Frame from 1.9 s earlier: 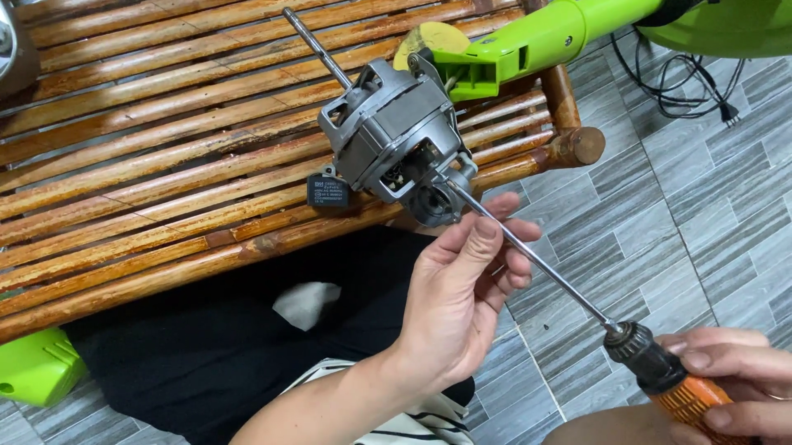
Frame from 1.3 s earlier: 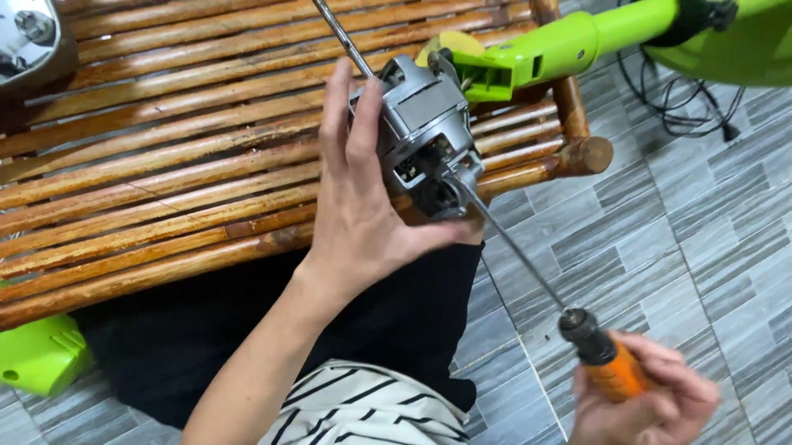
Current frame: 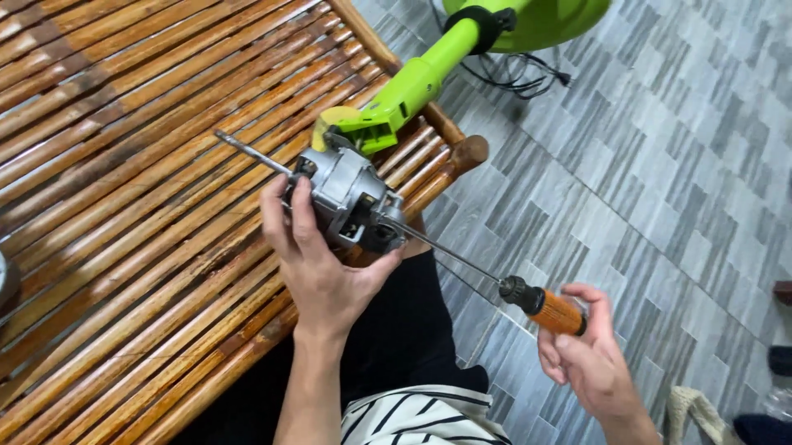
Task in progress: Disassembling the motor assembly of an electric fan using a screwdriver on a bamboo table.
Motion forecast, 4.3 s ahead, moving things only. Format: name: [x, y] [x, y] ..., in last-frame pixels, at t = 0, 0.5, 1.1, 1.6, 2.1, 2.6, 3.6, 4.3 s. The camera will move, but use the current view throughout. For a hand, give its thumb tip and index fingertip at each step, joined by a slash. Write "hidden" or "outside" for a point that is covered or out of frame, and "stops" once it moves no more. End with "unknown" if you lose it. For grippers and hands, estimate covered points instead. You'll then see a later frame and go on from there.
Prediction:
orange-handled screwdriver: [521, 294] [524, 294] [512, 310] [516, 304] [511, 314] [515, 307] [526, 312] [541, 311]
right hand: [558, 345]/[565, 287] [572, 318]/[558, 298] [535, 356]/[544, 296] [539, 347]/[544, 309] [575, 319]/[522, 332] [541, 354]/[544, 295] [543, 350]/[556, 313] [549, 335]/[551, 309]

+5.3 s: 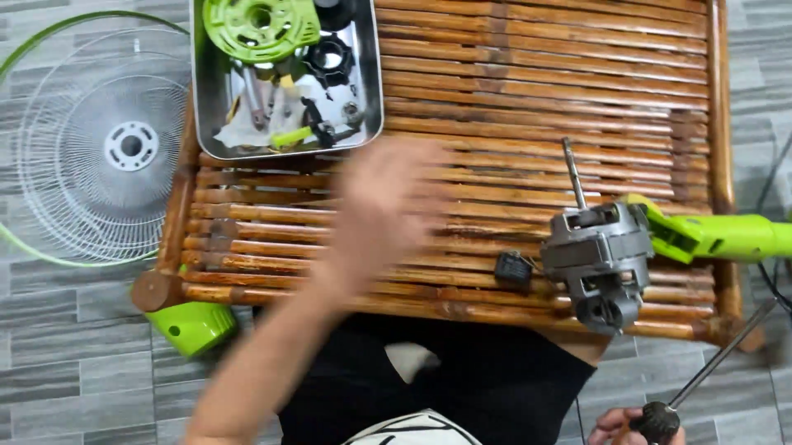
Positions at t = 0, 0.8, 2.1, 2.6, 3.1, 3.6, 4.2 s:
orange-handled screwdriver: [660, 420] [629, 413] outside outside [604, 418] [604, 409] [616, 424]
green electric fan with exposed metal motor: [598, 253] [598, 253] [598, 253] [598, 253] [632, 224] stops
small metal screw: hidden hidden [617, 356] [630, 353] [578, 259] [581, 253] [591, 254]
left hand: [434, 203]/[446, 157] [331, 87]/[341, 74] [615, 361]/[612, 349] [635, 373]/[635, 352] [606, 298]/[643, 198] [596, 286]/[635, 201] [600, 290]/[631, 204]
right hand: [628, 430]/[637, 413] [609, 426]/[605, 407] outside outside [588, 433]/[603, 419] [586, 424]/[611, 402] outside/[614, 430]

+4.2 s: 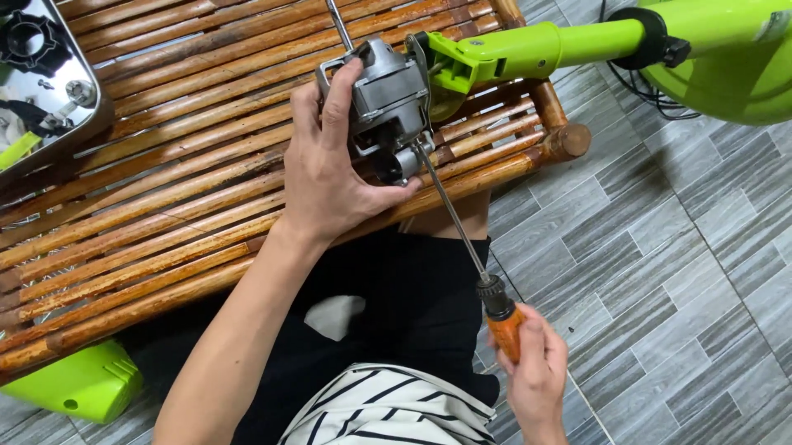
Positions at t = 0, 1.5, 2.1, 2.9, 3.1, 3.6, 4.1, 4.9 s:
orange-handled screwdriver: [494, 295] [481, 285] [472, 294] [467, 295] stops
small metal screw: [417, 146] [432, 138] [429, 140] stops
right hand: [530, 318]/[497, 302] [492, 335]/[495, 302] [480, 352]/[488, 300] [503, 335]/[454, 322] [497, 335]/[474, 298] [474, 344]/[473, 307] [503, 313]/[466, 347] [509, 323]/[446, 341]

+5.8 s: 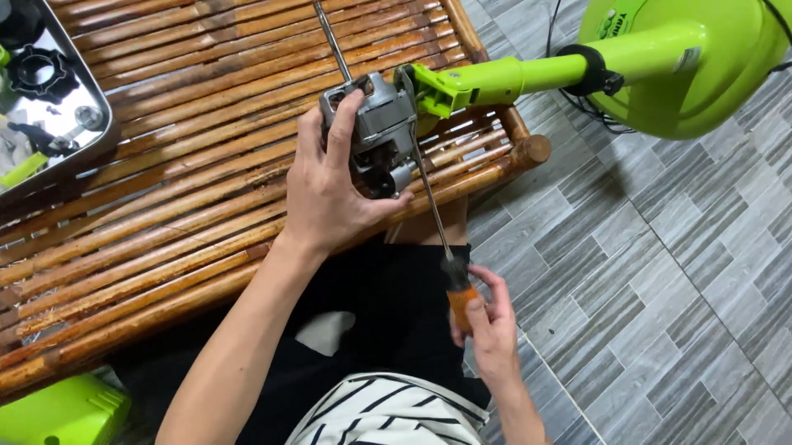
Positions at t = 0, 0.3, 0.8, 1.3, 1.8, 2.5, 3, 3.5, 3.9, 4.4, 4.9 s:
orange-handled screwdriver: [454, 272] [450, 295] [451, 294] [461, 293] [465, 292] [468, 289] [454, 299] [458, 294] stops
right hand: [473, 300]/[470, 268] [454, 322]/[450, 294] [453, 321]/[452, 290] [476, 312]/[466, 303] [500, 302]/[454, 309] [504, 304]/[461, 313] [491, 310]/[439, 317] [467, 330]/[466, 297] [461, 323]/[464, 295] [481, 304]/[441, 323] [467, 310]/[453, 321]

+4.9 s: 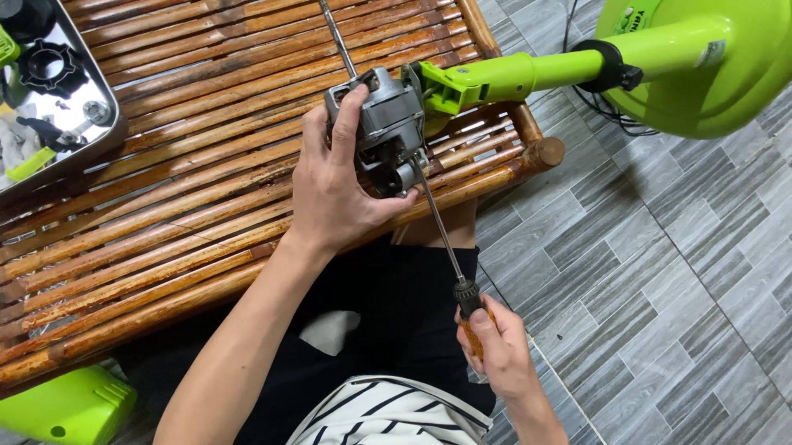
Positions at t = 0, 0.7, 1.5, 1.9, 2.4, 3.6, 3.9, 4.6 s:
orange-handled screwdriver: [468, 297] [462, 292] [454, 296] [457, 296] [448, 298] [532, 93] [530, 80] [501, 34]
green electric fan with exposed metal motor: [384, 117] [384, 118] [381, 120] [381, 121] [376, 118] [389, 124] [405, 130] [402, 97]
left hand: [411, 186]/[361, 91] [409, 188]/[361, 91] [406, 185]/[360, 91] [406, 187]/[358, 91] [404, 182]/[350, 88] [396, 142]/[381, 56] [384, 111]/[386, 71] [325, 59]/[342, 77]
right hand: [474, 311]/[460, 321] [475, 296]/[453, 315] [465, 297]/[444, 318] [470, 295]/[445, 325] [467, 293]/[442, 326] [519, 90]/[510, 111] [504, 84]/[520, 76] [480, 36]/[484, 42]

